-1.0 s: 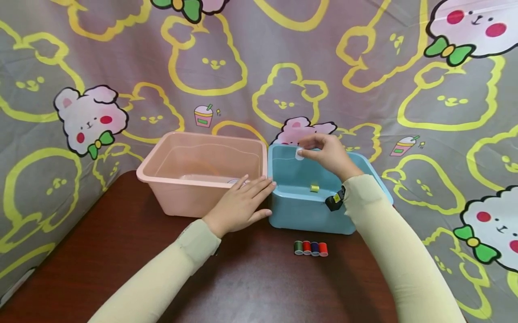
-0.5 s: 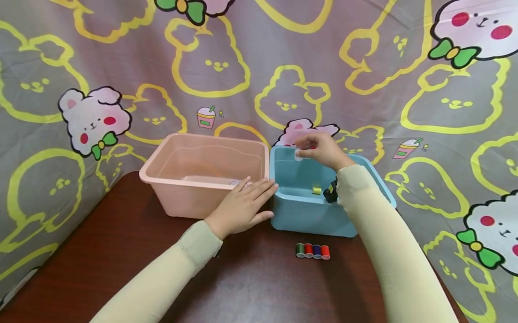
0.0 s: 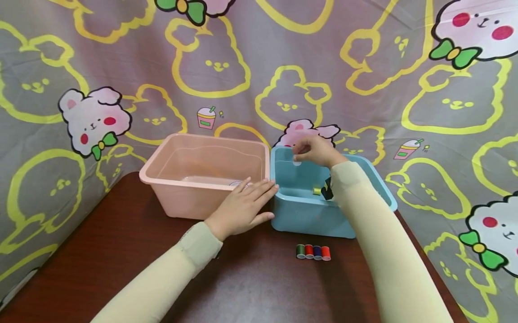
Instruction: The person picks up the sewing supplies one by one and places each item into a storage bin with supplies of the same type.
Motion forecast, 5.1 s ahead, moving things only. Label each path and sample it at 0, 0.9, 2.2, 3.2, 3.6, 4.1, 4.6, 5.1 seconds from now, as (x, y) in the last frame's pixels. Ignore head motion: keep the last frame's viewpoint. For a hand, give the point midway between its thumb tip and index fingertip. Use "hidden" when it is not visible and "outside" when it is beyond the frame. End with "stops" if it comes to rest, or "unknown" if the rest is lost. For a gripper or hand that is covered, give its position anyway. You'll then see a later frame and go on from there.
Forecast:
pale pink thread spool: (297, 161) (293, 171) hidden hidden hidden hidden hidden hidden
right hand: (293, 157) (289, 168) (290, 172) (289, 164) (286, 162) (284, 169) (284, 179) (296, 197)

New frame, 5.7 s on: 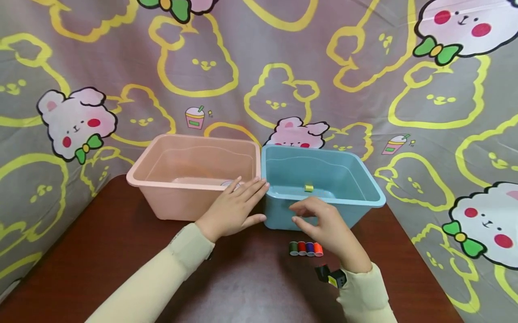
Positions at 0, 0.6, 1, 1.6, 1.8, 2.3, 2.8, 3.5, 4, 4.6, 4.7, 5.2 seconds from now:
dark green thread spool: (293, 249) (293, 249) (293, 249) (293, 248) (293, 248) (292, 246) (290, 245) (287, 245) (284, 242) (282, 235) (281, 234) (279, 232)
right hand: (291, 216) (290, 230) (288, 236) (292, 243) (291, 245) (289, 248) (288, 250) (283, 250) (280, 245) (277, 237) (276, 236) (275, 233)

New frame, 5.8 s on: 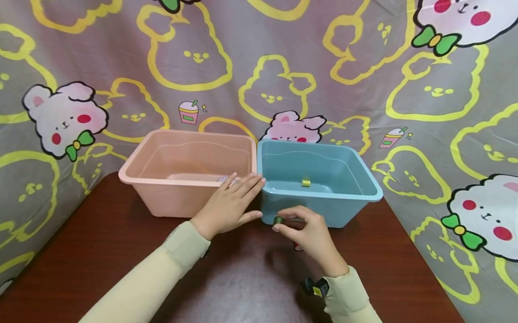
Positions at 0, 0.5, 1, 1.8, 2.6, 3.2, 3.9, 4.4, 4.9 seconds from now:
dark green thread spool: (278, 223) (281, 217) (284, 208) (290, 187) (294, 170) (296, 152) (292, 145) (288, 147) (286, 154)
right hand: (275, 222) (281, 216) (282, 207) (289, 186) (293, 166) (295, 147) (290, 140) (286, 144) (283, 152)

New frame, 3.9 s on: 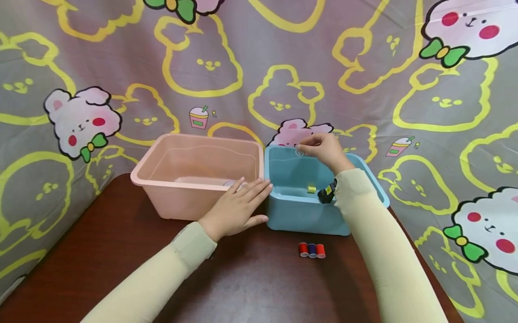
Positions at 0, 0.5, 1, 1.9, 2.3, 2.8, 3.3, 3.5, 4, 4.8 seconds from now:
dark green thread spool: (299, 151) (295, 153) (293, 160) hidden hidden hidden hidden hidden hidden hidden
right hand: (298, 146) (293, 150) (290, 158) (289, 162) (291, 158) (292, 153) (296, 153) (295, 156) (293, 163) (303, 179)

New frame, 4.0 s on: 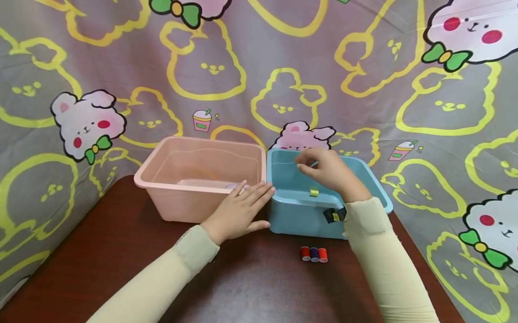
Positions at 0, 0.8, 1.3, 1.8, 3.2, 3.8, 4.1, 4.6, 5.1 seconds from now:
right hand: (296, 166) (305, 181) (306, 202) (304, 219) (305, 244) (302, 251) stops

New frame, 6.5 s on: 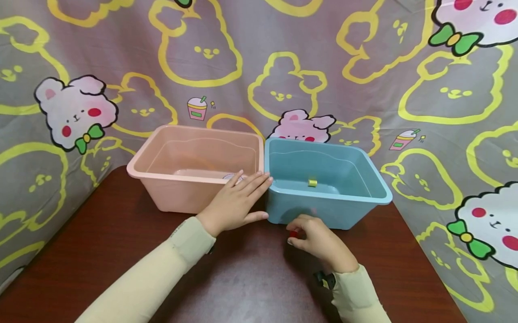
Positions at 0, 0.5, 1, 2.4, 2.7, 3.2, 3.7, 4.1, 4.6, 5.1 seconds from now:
red thread spool: (293, 236) (290, 233) (290, 227) (298, 206) (300, 202) (305, 191) (304, 177) (302, 173) (302, 163) (300, 158)
right hand: (288, 237) (285, 233) (286, 226) (301, 206) (304, 201) (311, 189) (309, 175) (306, 170) (304, 158) (301, 153)

